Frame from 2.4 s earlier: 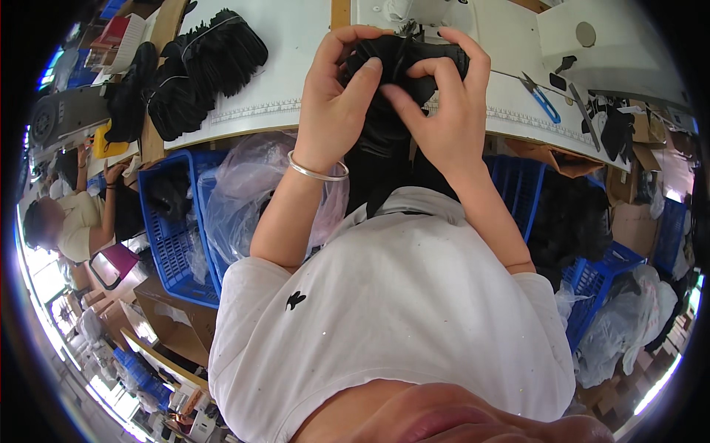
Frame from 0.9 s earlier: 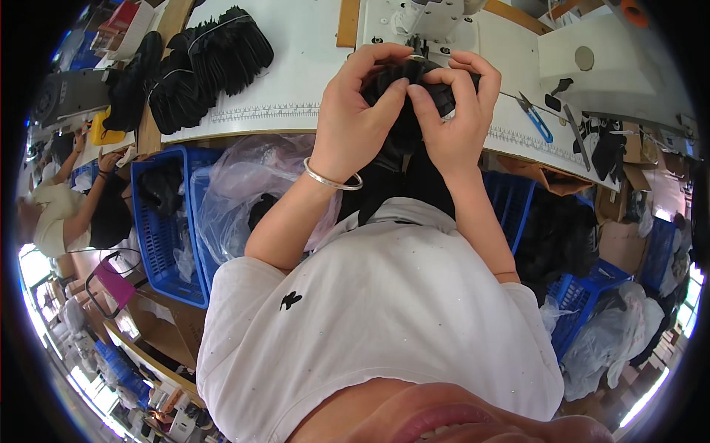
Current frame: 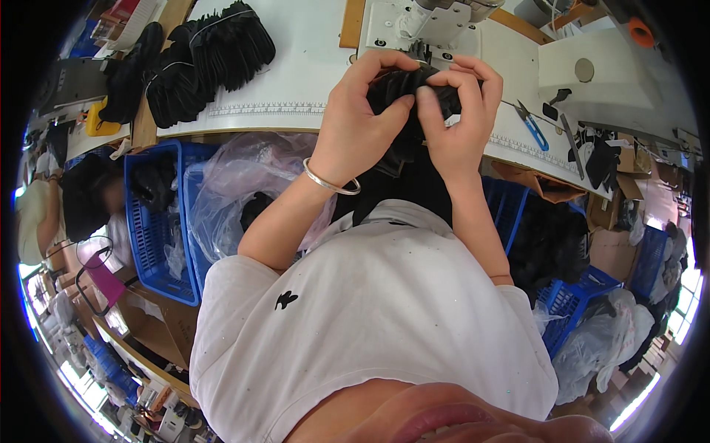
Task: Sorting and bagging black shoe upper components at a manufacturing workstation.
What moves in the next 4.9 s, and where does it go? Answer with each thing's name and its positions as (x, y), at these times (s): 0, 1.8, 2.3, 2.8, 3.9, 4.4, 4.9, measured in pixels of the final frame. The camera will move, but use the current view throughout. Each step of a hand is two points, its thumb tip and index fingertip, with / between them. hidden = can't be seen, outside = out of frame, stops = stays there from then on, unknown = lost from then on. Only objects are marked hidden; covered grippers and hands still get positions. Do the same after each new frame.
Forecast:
banded bundle of long black shoe pieces: (408, 105) (401, 105) (400, 105) (399, 106) (396, 105) (394, 108) (390, 112)
left hand: (408, 102)/(410, 68) (399, 126)/(393, 77) (387, 132)/(384, 76) (379, 133)/(383, 78) (374, 128)/(362, 69) (375, 134)/(363, 72) (382, 151)/(368, 84)
right hand: (421, 90)/(433, 80) (413, 105)/(414, 101) (402, 110)/(405, 98) (398, 113)/(402, 104) (402, 104)/(396, 94) (396, 108)/(393, 99) (394, 119)/(390, 104)

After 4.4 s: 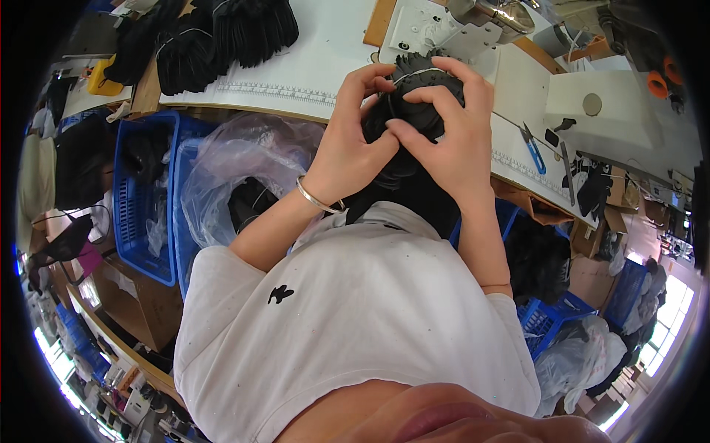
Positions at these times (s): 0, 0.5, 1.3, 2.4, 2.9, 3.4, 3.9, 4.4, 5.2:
banded bundle of long black shoe pieces: (415, 111) (411, 114) (411, 114) (408, 114) (408, 115) (420, 113) (425, 103) (338, 66) (340, 97)
left hand: (391, 133)/(391, 71) (396, 151)/(395, 83) (393, 150)/(396, 87) (394, 150)/(383, 95) (392, 147)/(375, 96) (380, 175)/(377, 120) (402, 144)/(398, 113) (284, 64)/(323, 60) (354, 153)/(321, 106)
right hand: (416, 112)/(416, 102) (413, 122)/(412, 107) (412, 120)/(415, 110) (418, 127)/(407, 108) (407, 131)/(409, 119) (414, 120)/(468, 79) (418, 94)/(463, 43) (369, 116)/(384, 28) (376, 146)/(374, 87)

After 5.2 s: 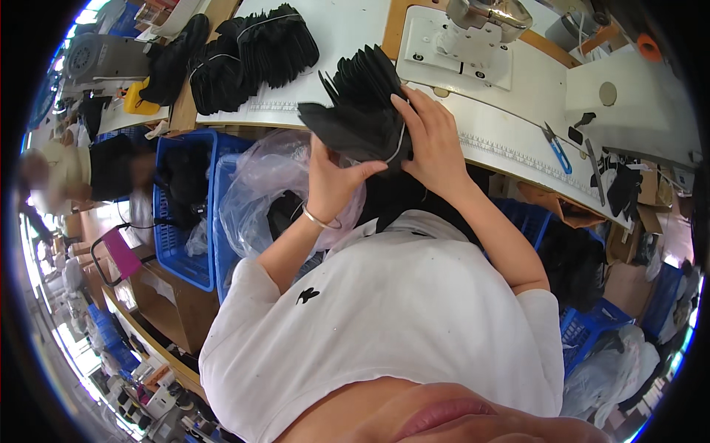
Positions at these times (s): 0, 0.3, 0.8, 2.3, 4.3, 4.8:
banded bundle of long black shoe pieces: (361, 111) (353, 124) (354, 116) (359, 50) stops
pink translucent plastic bag: (300, 177) (300, 177) (300, 177) (300, 177) (287, 208) (288, 211)
open clear bag with black pieces: (266, 210) (266, 210) (266, 210) (287, 227) hidden (205, 281)
left hand: (377, 163)/(343, 121) (353, 156)/(345, 125) (311, 111)/(342, 104) (308, 199)/(292, 209) (131, 297)/(131, 301) (282, 266)/(270, 287)
right hand: (400, 155)/(390, 100) (396, 159)/(377, 100) (392, 144)/(389, 80) (407, 69)/(351, 43) (381, 211)/(361, 206) (377, 227)/(357, 215)

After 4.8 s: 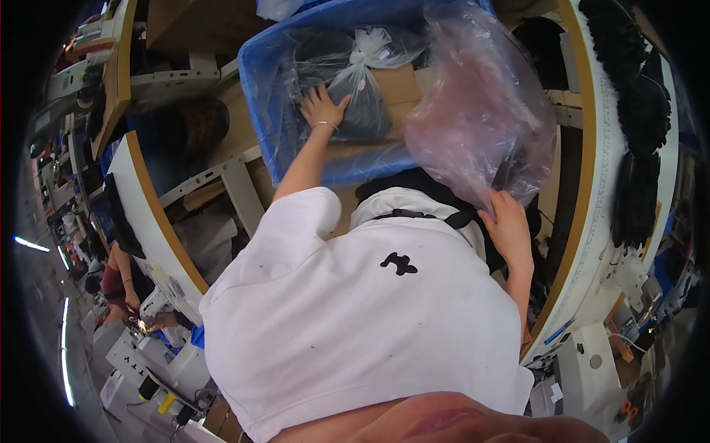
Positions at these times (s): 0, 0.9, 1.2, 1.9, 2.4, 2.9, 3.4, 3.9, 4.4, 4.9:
pink translucent plastic bag: (483, 116) (486, 124) (488, 125) (533, 140) stops
knotted clear bag of dark pieces: (346, 94) (359, 99) (370, 106) (437, 138) (455, 142) (468, 145) (478, 149) (483, 163) (479, 161) (488, 168)
left hand: (346, 87)/(306, 81) (333, 98)/(335, 94) (329, 91)/(332, 83) (391, 143)/(395, 100) (403, 161)/(416, 104) (413, 155)/(424, 96) (418, 151)/(421, 95) (428, 151)/(428, 97) unknown
right hand: (481, 215)/(486, 190) (478, 216)/(483, 198) (479, 228)/(489, 191) (487, 142)/(492, 114) (506, 153)/(516, 123) (518, 164)/(534, 132) (519, 181)/(546, 144) (536, 187)/(553, 156) (544, 188)/(552, 161) (544, 189)/(551, 164)

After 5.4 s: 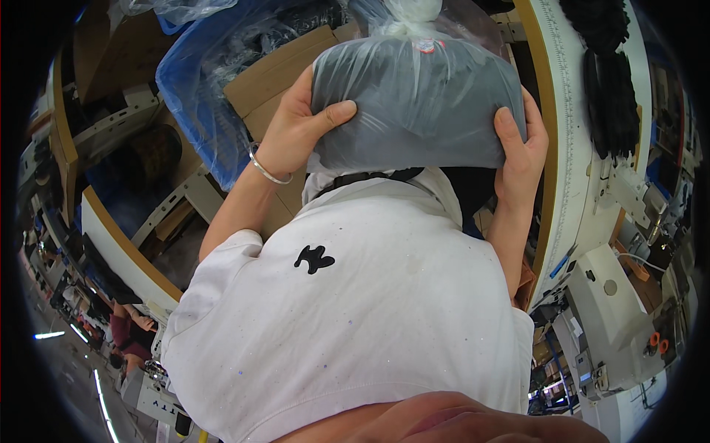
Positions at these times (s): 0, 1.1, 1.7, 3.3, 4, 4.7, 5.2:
pink translucent plastic bag: (440, 40) (440, 40) (440, 40) (377, 45) (408, 47) (440, 53) (425, 54)
knotted clear bag of dark pieces: (416, 100) (451, 103) (447, 93) hidden hidden hidden hidden
brown cardboard sheet: (272, 80) (272, 80) (272, 80) (272, 80) (285, 87) (308, 125) (291, 93)
left hand: (350, 107)/(344, 59) (382, 34)/(374, 40) (376, 56)/(366, 39) (284, 27)/(288, 27) (317, 72)/(312, 64) (328, 139)/(326, 136) (284, 96)/(283, 95)
right hand: (496, 109)/(501, 80) (526, 155)/(516, 139) (525, 154)/(511, 141) (414, 140)/(400, 116) (472, 112)/(482, 94) (486, 111)/(507, 103) (490, 114)/(501, 102)

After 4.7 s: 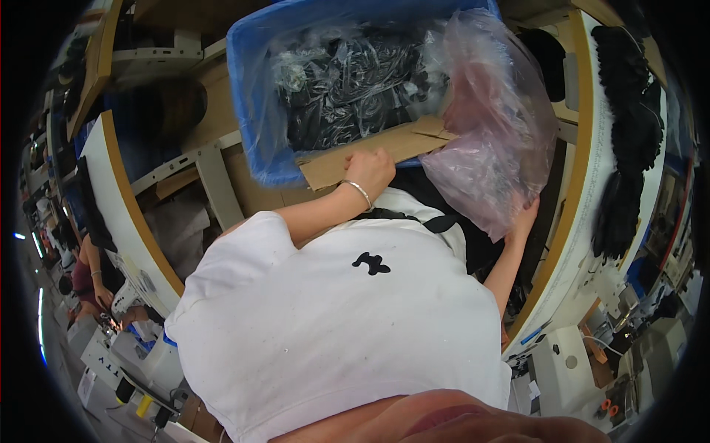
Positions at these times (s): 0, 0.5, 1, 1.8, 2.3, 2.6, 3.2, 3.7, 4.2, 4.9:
banded bundle of black shoe pieces: (621, 63) (621, 63) (621, 63) (621, 63) (621, 63) (621, 63) (621, 63) (621, 63) (621, 63) (606, 59)
pink translucent plastic bag: (494, 127) (484, 126) (478, 120) (338, 82) (410, 80) (426, 77) (414, 78) (399, 67) (391, 66) (470, 98)
brown cardboard sheet: (372, 153) (375, 119) stops
left hand: (373, 168)/(371, 165) (345, 111)/(344, 109) (483, 113)/(468, 84) (261, 103)/(258, 77) (426, 50)/(434, 45) (481, 21)/(487, 10) (422, 174)/(439, 132) (344, 135)/(359, 122) (336, 138)/(351, 122) unknown
right hand: (512, 190)/(531, 187) (517, 195)/(529, 187) (490, 188)/(508, 171) (434, 159)/(446, 128) (508, 155)/(510, 145) (502, 138)/(514, 124) (446, 139)/(460, 135) (526, 334)/(534, 316) (530, 379)/(538, 370) (634, 135)/(656, 144)

